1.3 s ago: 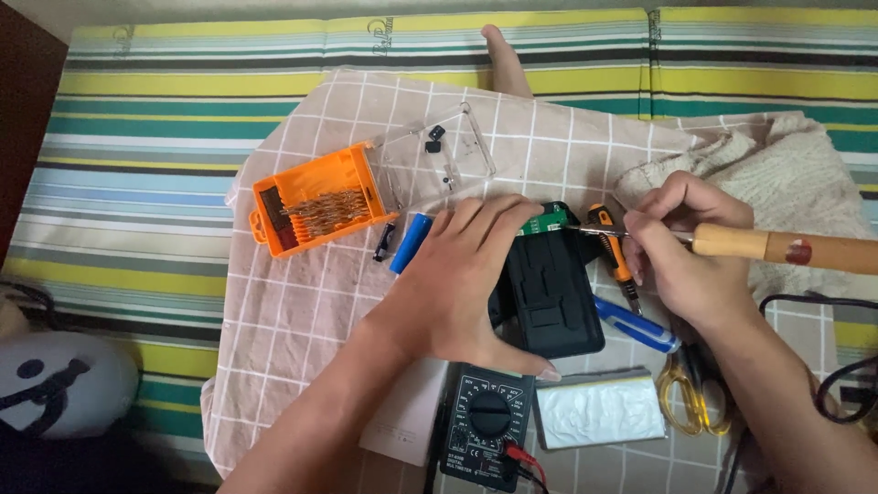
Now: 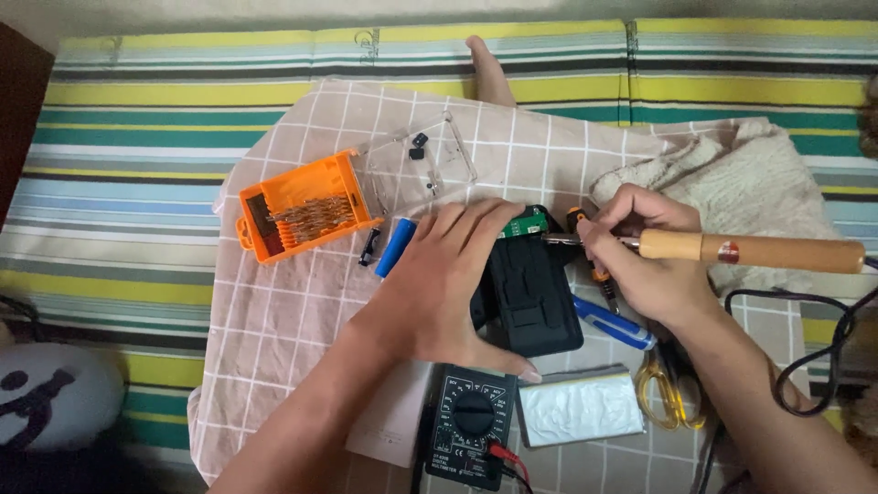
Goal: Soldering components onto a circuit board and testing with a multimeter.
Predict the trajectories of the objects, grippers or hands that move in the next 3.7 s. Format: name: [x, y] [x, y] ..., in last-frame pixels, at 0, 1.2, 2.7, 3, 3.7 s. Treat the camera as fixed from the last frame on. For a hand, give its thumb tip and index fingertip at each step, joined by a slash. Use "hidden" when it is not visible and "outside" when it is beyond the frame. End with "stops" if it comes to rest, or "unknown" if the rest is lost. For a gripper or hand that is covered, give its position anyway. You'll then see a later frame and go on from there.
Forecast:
wooden-handled soldering iron: [697, 247] [694, 234] [693, 233] [686, 236] [709, 231]
left hand: [536, 383]/[527, 207] [371, 262]/[345, 223] unknown
right hand: [579, 222]/[602, 246] [580, 217]/[595, 232] [578, 211]/[596, 227] [581, 219]/[595, 229] [588, 207]/[617, 232]

